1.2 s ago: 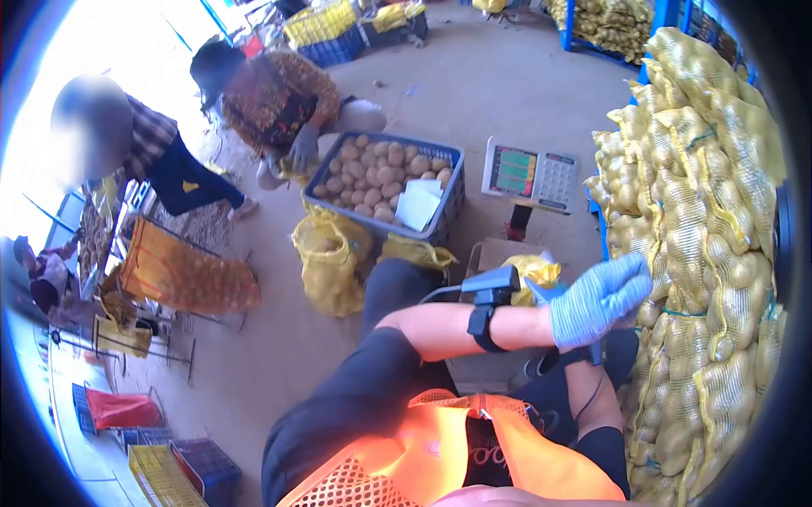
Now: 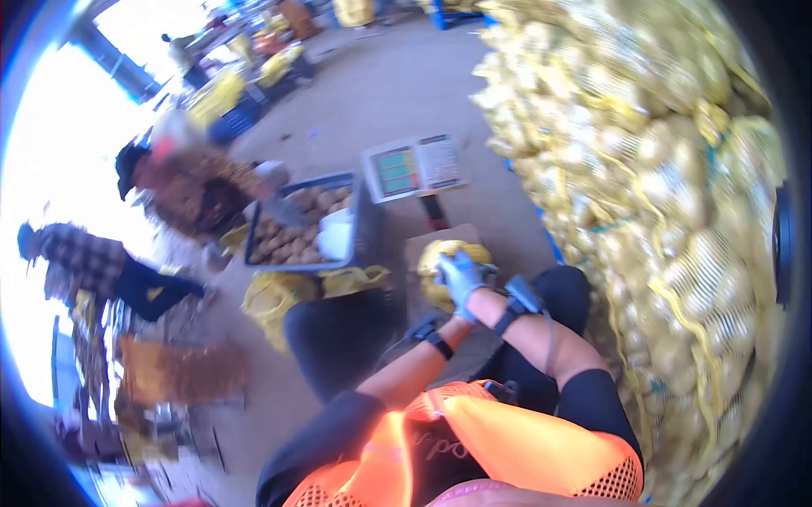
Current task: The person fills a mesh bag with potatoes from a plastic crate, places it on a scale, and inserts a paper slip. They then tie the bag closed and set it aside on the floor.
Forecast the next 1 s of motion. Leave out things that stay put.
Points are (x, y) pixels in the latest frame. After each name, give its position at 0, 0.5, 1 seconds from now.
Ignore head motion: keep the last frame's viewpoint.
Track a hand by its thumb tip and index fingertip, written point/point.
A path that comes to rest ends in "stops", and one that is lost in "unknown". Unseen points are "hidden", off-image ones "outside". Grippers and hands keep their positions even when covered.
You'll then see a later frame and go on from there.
small yellow mesh bag of potatoes: (449, 271) (456, 264) (474, 271)
left hand: (490, 283)/(498, 280) (476, 299)/(486, 295) (477, 264)/(474, 253)
right hand: (438, 259)/(439, 255) (432, 264)/(438, 256) (438, 279)/(442, 270)

